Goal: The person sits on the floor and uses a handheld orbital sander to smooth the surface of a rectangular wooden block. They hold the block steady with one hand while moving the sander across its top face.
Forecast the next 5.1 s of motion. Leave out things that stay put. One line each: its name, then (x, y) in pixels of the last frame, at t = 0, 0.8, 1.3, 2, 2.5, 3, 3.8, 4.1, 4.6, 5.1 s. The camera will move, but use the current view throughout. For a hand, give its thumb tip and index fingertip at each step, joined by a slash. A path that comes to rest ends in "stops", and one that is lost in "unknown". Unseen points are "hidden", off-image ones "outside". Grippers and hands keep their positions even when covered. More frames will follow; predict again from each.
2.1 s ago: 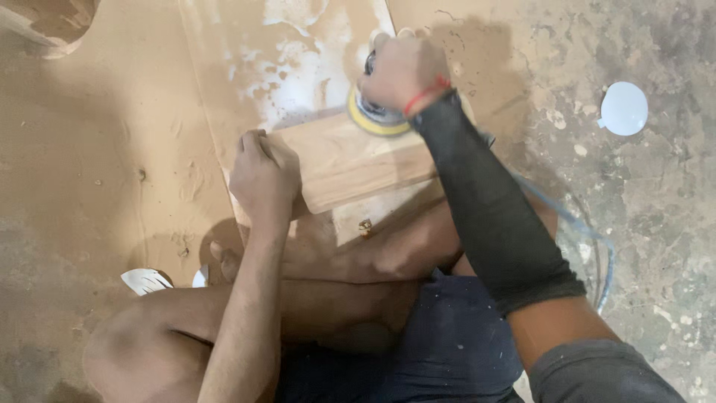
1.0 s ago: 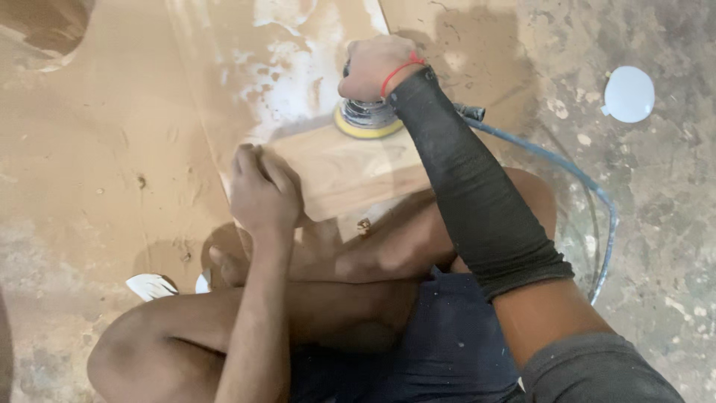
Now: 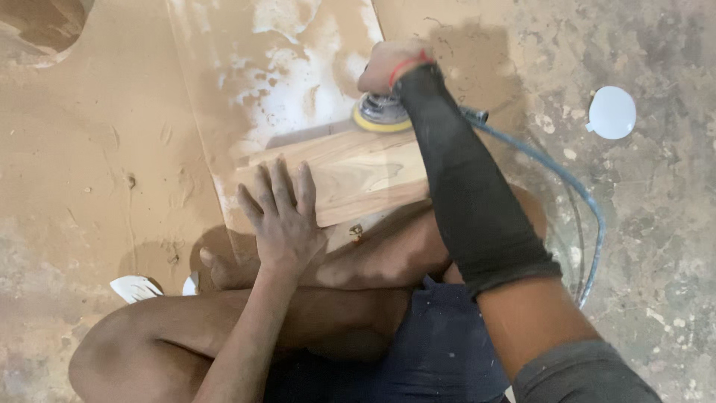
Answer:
orbital sander with yellow pad and blue hose: (383, 110) (366, 118) (385, 116) (379, 107) (380, 120) (393, 88) (397, 89) (398, 99) (382, 94) (402, 99)
light wooden block: (347, 176) (342, 168) (350, 159) (348, 168) (340, 142) (350, 153) (350, 156) (344, 141) stops
left hand: (341, 217)/(302, 161) (329, 217)/(294, 139) (327, 213)/(293, 129) (331, 220)/(293, 144) (320, 198)/(288, 118) (331, 207)/(289, 120) (331, 209)/(290, 124) (322, 191)/(285, 117) (326, 195)/(287, 119) (323, 190)/(285, 117)
right hand: (368, 81)/(381, 70) (357, 87)/(368, 71) (372, 91)/(381, 68) (363, 84)/(374, 73) (366, 107)/(383, 96) (379, 64)/(384, 49) (380, 68)/(387, 52) (387, 79)/(398, 60) (371, 69)/(378, 50) (393, 79)/(407, 64)

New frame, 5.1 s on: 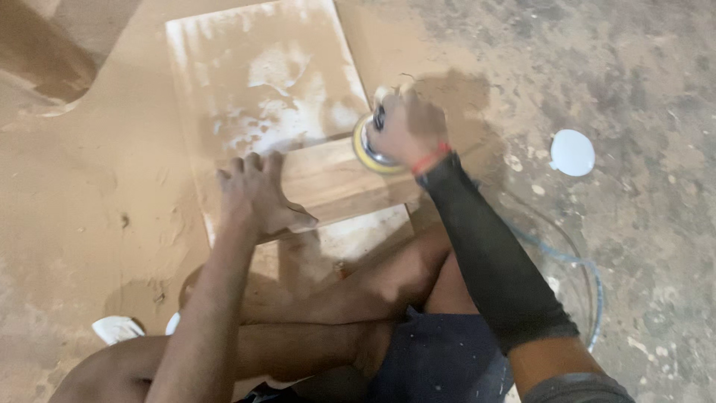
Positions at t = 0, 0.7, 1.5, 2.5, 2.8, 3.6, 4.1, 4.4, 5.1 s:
orbital sander with yellow pad and blue hose: (380, 146) (371, 133) (388, 139) (389, 125) (388, 122) (401, 151) (389, 134) (378, 129) (402, 154)
light wooden block: (330, 182) (336, 188) (337, 184) (332, 174) (331, 166) (317, 160) (317, 167) (335, 181) (339, 181)
left hand: (309, 228)/(275, 162) (318, 237)/(275, 166) (313, 231)/(272, 168) (308, 206)/(271, 152) (307, 196)/(269, 145) (300, 167)/(278, 128) (303, 186)/(267, 148) (315, 214)/(272, 160) (325, 224)/(279, 166)
right hand: (371, 128)/(384, 116) (361, 111)/(366, 100) (381, 115)/(389, 99) (379, 102)/(387, 88) (377, 105)/(387, 93) (392, 151)/(403, 135) (379, 122)/(393, 104) (372, 106)/(377, 93) (392, 142)/(405, 123)

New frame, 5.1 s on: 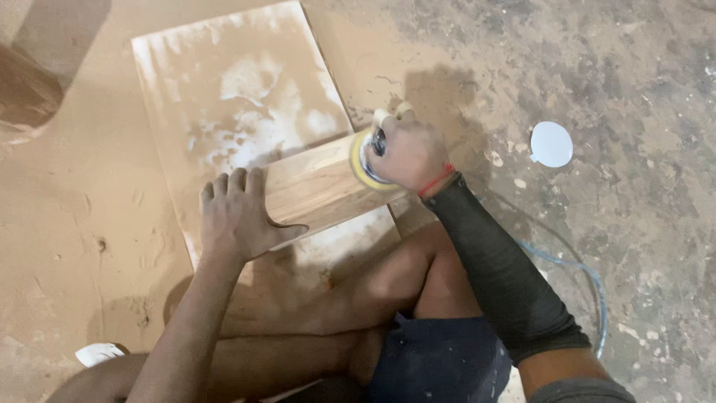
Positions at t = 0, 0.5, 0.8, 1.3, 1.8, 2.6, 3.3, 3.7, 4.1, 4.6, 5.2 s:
orbital sander with yellow pad and blue hose: (378, 157) (374, 141) (383, 148) (374, 153) (387, 143) (384, 158) (381, 138) (369, 167) (363, 143) (374, 158) (336, 161)
light wooden block: (317, 188) (325, 204) (325, 214) (315, 191) (324, 211) (317, 184) (326, 199) (314, 185) (327, 199) (331, 207) (321, 193)
left hand: (305, 233)/(255, 176) (312, 252)/(263, 194) (314, 260)/(269, 210) (305, 235)/(253, 176) (313, 263)/(268, 203) (298, 228)/(252, 169) (313, 248)/(262, 186) (302, 223)/(255, 168) (316, 246)/(266, 184) (320, 252)/(272, 197) (315, 235)/(262, 174)
right hand: (367, 145)/(379, 126) (359, 124)/(364, 106) (367, 130)/(375, 114) (364, 145)/(374, 124) (369, 126)/(378, 113) (374, 152)/(390, 131) (363, 117)/(370, 102) (357, 159)/(369, 138) (345, 131)/(351, 115) (357, 143)/(365, 125) (322, 143)/(328, 122)

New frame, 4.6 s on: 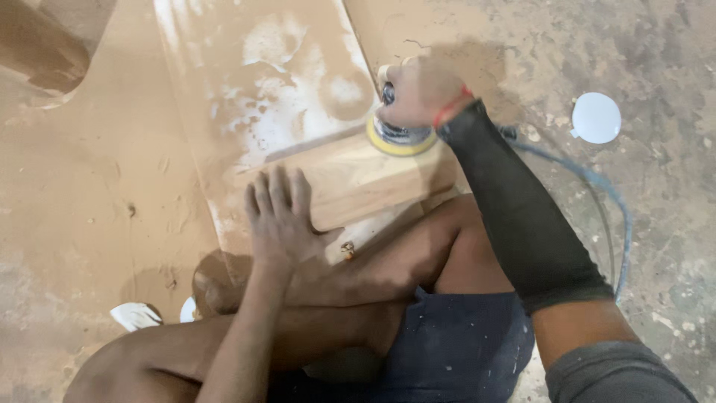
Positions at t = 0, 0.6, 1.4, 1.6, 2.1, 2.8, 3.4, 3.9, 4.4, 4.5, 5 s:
orbital sander with yellow pad and blue hose: (401, 129) (361, 131) (391, 121) (387, 112) (386, 107) (417, 112) (418, 107) (407, 112) (380, 109) (378, 114) (354, 120)
light wooden block: (354, 179) (344, 164) (338, 151) (337, 150) (351, 168) (349, 151) (350, 161) (345, 149) (348, 157) (346, 156) (347, 143)
left hand: (341, 226)/(294, 168) (337, 208)/(284, 143) (333, 185)/(285, 127) (332, 184)/(286, 131) (339, 218)/(293, 146) (326, 203)/(297, 112) (330, 211)/(296, 129) (330, 201)/(295, 119) (334, 207)/(296, 132) (333, 203)/(294, 126) (321, 197)/(269, 128)
right hand: (383, 111)/(392, 92) (346, 111)/(353, 88) (377, 113)/(390, 87) (376, 98)/(393, 84) (365, 94)/(373, 73) (408, 100)/(424, 79) (399, 92)/(413, 68) (393, 99)/(406, 84) (354, 74)/(370, 71) (356, 89)/(374, 82) (336, 105)/(353, 92)

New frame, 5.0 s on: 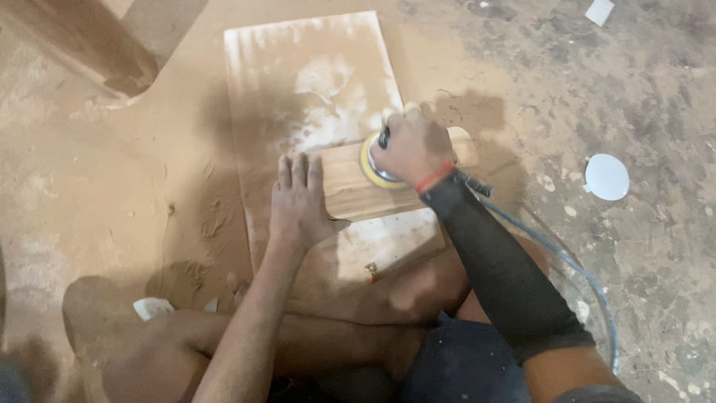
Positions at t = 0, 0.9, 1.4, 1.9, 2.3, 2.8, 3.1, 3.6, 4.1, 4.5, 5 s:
orbital sander with yellow pad and blue hose: (388, 158) (371, 167) (351, 146) (366, 153) (343, 141) (360, 156) (351, 173) (341, 146) (321, 163) (342, 141) (324, 174)
light wooden block: (378, 177) (394, 171) (389, 192) (387, 171) (390, 174) (392, 174) (396, 173) (397, 176) (401, 166) (400, 174) (407, 176)
left hand: (347, 223)/(310, 156) (349, 214)/(294, 151) (349, 230)/(286, 183) (354, 203)/(286, 167) (365, 215)/(300, 192) (309, 188)/(306, 172) (292, 192)/(302, 172) (295, 188)/(306, 166) (279, 183)/(308, 162) (297, 193)/(303, 173) (290, 193)/(311, 177)
right hand: (375, 143)/(390, 134) (357, 155)/(376, 149) (336, 127)/(346, 118) (352, 137)/(364, 124) (328, 120)/(337, 108) (344, 136)/(361, 123) (339, 159)/(356, 145) (324, 125)/(336, 112) (308, 150)/(322, 136) (322, 118)/(335, 107) (312, 161)/(326, 150)

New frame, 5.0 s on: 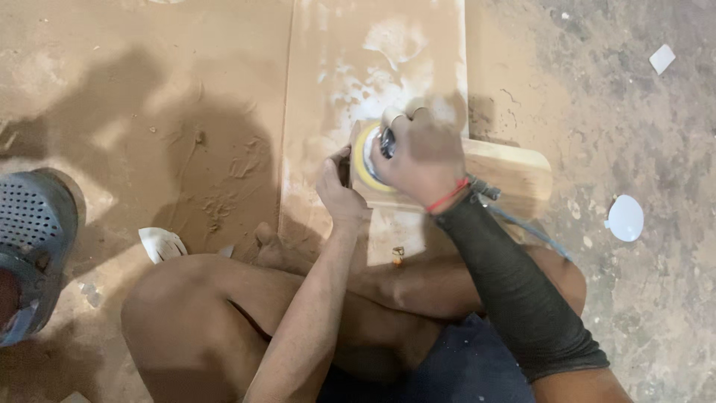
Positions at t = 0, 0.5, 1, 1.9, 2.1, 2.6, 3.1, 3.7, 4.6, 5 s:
orbital sander with yellow pad and blue hose: (384, 154) (373, 132) (380, 122) (370, 173) (371, 157) (371, 136) (379, 165) (381, 132) (387, 142) (373, 132)
light wooden block: (451, 176) (453, 176) (450, 181) (446, 192) (445, 193) (444, 198) (449, 193) (445, 195) stops
left hand: (326, 162)/(349, 151) (324, 165)/(346, 158) (336, 165)/(344, 163) (335, 174)/(343, 176) stops
right hand: (377, 138)/(391, 130) (362, 106)/(379, 89) (367, 94)/(377, 81) (360, 159)/(373, 147) (359, 135)/(373, 122) (359, 113)/(369, 100) (375, 143)/(391, 132) (362, 116)/(373, 105) (377, 118)/(388, 106) (359, 114)/(364, 100)

